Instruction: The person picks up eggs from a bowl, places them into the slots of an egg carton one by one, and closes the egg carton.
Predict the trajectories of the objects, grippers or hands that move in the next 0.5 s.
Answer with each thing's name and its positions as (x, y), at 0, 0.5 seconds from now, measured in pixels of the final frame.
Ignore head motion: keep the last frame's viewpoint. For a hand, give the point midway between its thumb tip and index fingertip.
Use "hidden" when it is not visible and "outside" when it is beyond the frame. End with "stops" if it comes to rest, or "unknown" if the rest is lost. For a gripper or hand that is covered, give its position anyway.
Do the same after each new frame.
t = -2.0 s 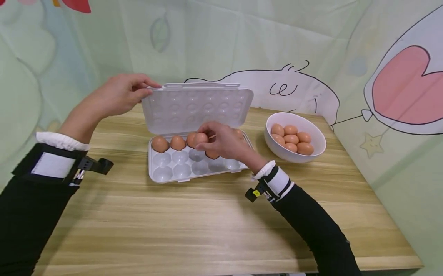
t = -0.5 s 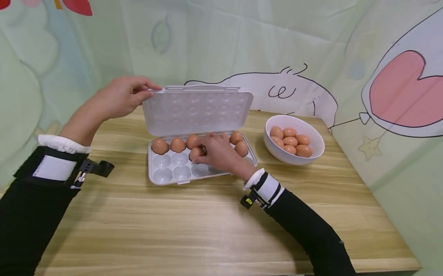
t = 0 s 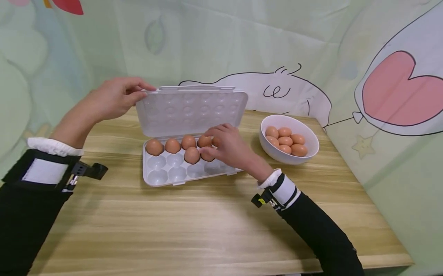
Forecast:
right hand: (195, 144) (234, 126)

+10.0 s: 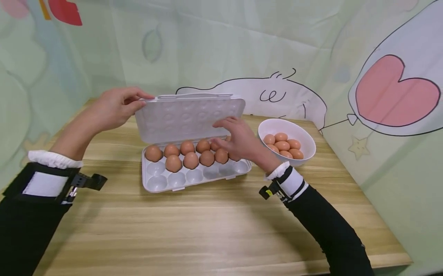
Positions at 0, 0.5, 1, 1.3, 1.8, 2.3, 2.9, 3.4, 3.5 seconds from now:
brown egg: (269, 140) (269, 140) (269, 140) (269, 140) (269, 139) (269, 138) (268, 138) (274, 131) (276, 127)
right hand: (205, 133) (241, 126) (259, 124) (259, 129) (256, 135) (257, 139) (257, 139) (264, 132) (266, 130)

